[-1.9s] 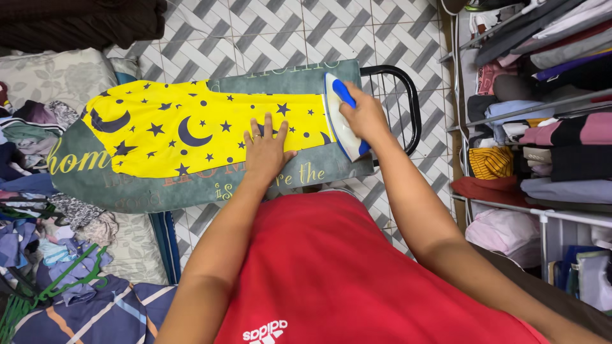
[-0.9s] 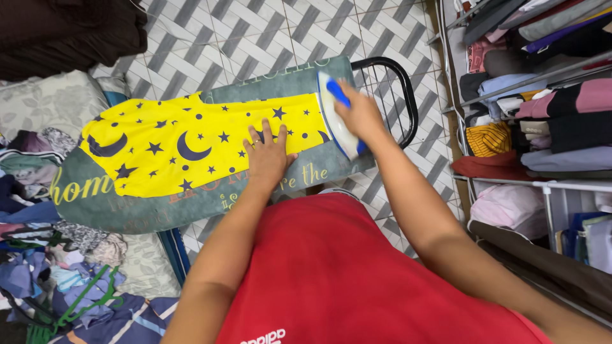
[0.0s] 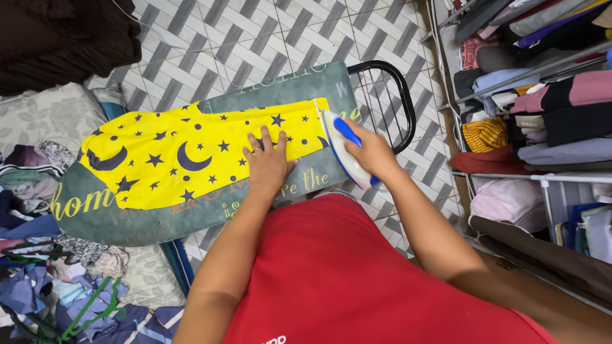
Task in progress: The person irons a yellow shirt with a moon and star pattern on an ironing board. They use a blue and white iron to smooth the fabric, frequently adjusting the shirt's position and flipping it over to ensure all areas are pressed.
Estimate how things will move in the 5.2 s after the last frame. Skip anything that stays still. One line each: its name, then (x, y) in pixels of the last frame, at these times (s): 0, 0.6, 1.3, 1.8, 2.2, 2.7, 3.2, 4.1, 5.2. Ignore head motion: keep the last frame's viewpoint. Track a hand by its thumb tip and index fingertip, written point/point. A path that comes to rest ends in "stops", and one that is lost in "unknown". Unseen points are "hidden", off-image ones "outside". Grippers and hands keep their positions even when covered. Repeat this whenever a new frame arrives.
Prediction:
blue and white iron: (348, 148) (348, 143) (351, 152) (337, 132) (315, 129) (315, 130) (315, 128) (318, 150) (308, 118)
left hand: (296, 162)/(281, 133) (296, 163)/(281, 132) (295, 163)/(279, 132) (287, 168)/(275, 141) (277, 176)/(261, 142) stops
right hand: (346, 143)/(345, 118) (343, 137)/(344, 112) (346, 144)/(345, 118) (342, 127)/(341, 103) (316, 118)/(319, 102) (315, 116)/(321, 103) (315, 114)/(320, 100) (321, 136)/(328, 122) (309, 105)/(314, 94)

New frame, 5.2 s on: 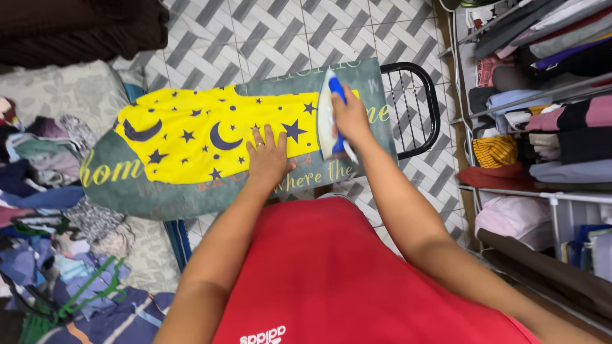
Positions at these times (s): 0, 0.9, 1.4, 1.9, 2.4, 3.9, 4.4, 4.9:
blue and white iron: (331, 113) (329, 141) (317, 145) (301, 150) (296, 156) (277, 158) (278, 160) (283, 157)
left hand: (294, 167)/(282, 134) (298, 174)/(284, 139) (275, 182)/(250, 149) (269, 181)/(248, 147) (255, 184)/(246, 159) (248, 188)/(239, 175) stops
right hand: (334, 100)/(339, 90) (328, 125)/(330, 111) (316, 134)/(317, 120) (302, 140)/(305, 125) (296, 146)/(298, 130) (274, 142)/(279, 126) (277, 148)/(282, 133) (279, 143)/(286, 127)

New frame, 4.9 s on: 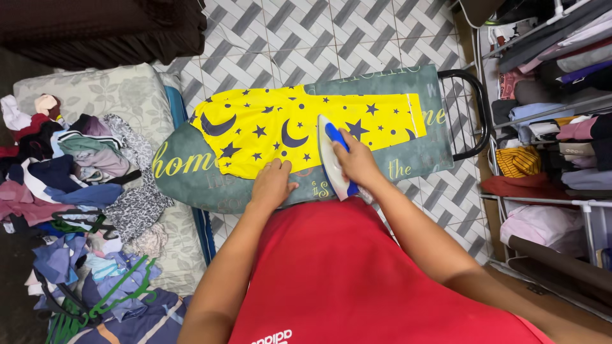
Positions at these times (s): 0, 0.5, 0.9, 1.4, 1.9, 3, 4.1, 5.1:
blue and white iron: (335, 157) (342, 151) (338, 124) (348, 117) (365, 107) (384, 110) (386, 119) (383, 110)
left hand: (297, 186)/(288, 170) (296, 185)/(289, 171) (318, 179)/(315, 149) (315, 179)/(313, 148) (315, 181)/(313, 149) (343, 178)/(347, 135) (344, 179)/(347, 136) (346, 190)/(326, 147)
right hand: (333, 143)/(338, 128) (340, 138)/(345, 123) (338, 110)/(340, 99) (349, 104)/(352, 92) (365, 90)/(370, 79) (389, 95)/(392, 86) (392, 104)/(392, 96) (389, 90)/(387, 78)

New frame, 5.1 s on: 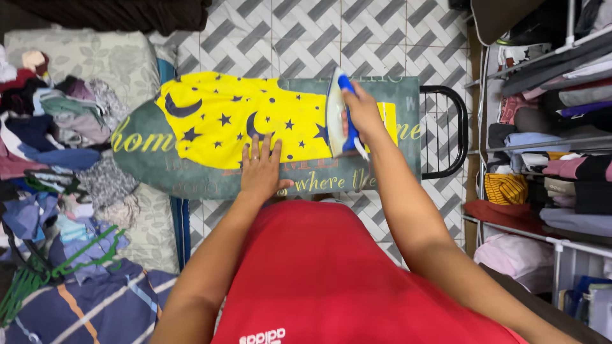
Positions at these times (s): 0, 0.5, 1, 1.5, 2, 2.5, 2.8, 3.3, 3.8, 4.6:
blue and white iron: (339, 112) (318, 116) (307, 122) (297, 120) (305, 112) (287, 126) (291, 149) (286, 116) (279, 112) (232, 121)
yellow garment with moon and star pattern: (265, 120) (265, 120) (265, 120) (265, 120) (265, 120) (265, 120) (229, 115) (235, 122) (236, 123) (236, 129)
left hand: (292, 186)/(278, 139) (290, 187)/(273, 138) (268, 176)/(266, 158) (271, 169)/(268, 164) (271, 163)/(269, 160) (241, 149)/(243, 144) (194, 123)/(176, 117) (183, 116)/(179, 120) (182, 118)/(180, 120) (184, 123)/(182, 124)
right hand: (344, 92)/(349, 81) (323, 99)/(329, 86) (311, 107)/(317, 95) (297, 107)/(304, 92) (308, 103)/(310, 87) (287, 110)/(296, 96) (284, 143)/(289, 130) (285, 118)/(277, 103) (274, 115)/(271, 100) (226, 126)/(223, 111)

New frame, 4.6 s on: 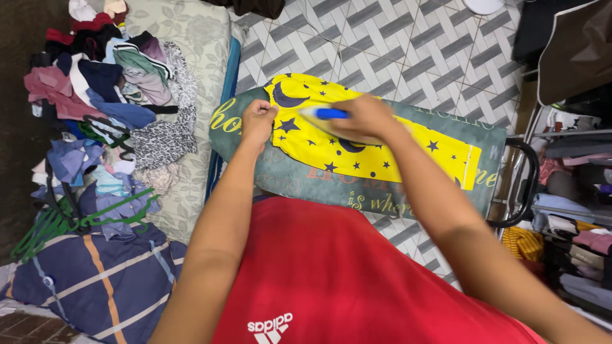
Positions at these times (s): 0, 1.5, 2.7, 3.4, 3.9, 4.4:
blue and white iron: (339, 122) (348, 126) (343, 125) (380, 141) (338, 143) (323, 149)
yellow garment with moon and star pattern: (361, 135) (360, 126) (358, 127) (356, 121) stops
left hand: (277, 108)/(274, 108) (271, 128)/(271, 129) (272, 132)/(272, 132) (267, 131)/(269, 131) (271, 133)/(269, 133) (273, 138)/(271, 135)
right hand: (334, 125)/(331, 110) (345, 130)/(342, 112) (339, 128)/(336, 111) (376, 147)/(375, 129) (334, 151)/(333, 137) (318, 153)/(317, 136)

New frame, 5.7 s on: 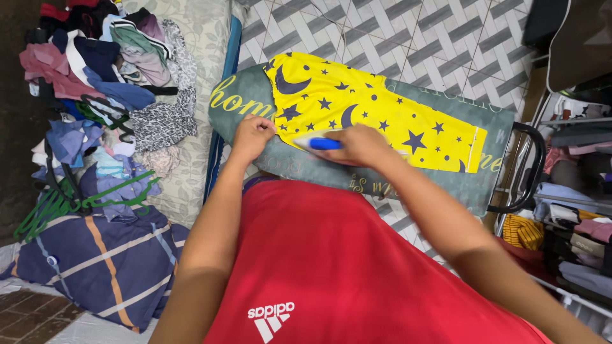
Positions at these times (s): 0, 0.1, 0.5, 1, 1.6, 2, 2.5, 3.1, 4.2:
blue and white iron: (332, 150) (354, 149) (325, 147) (316, 146) (322, 140) (334, 135) (349, 132) (335, 129) (335, 122)
left hand: (273, 130)/(272, 127) (273, 130)/(272, 127) (273, 130)/(271, 128) (271, 131)/(270, 128) (276, 113)/(274, 112) stops
right hand: (321, 156)/(326, 140) (344, 157)/(346, 139) (316, 155)/(320, 140) (309, 155)/(310, 137) (316, 147)/(317, 130) (327, 143)/(330, 128) (340, 140)/(342, 122) (329, 138)/(331, 122) (330, 131)/(331, 115)

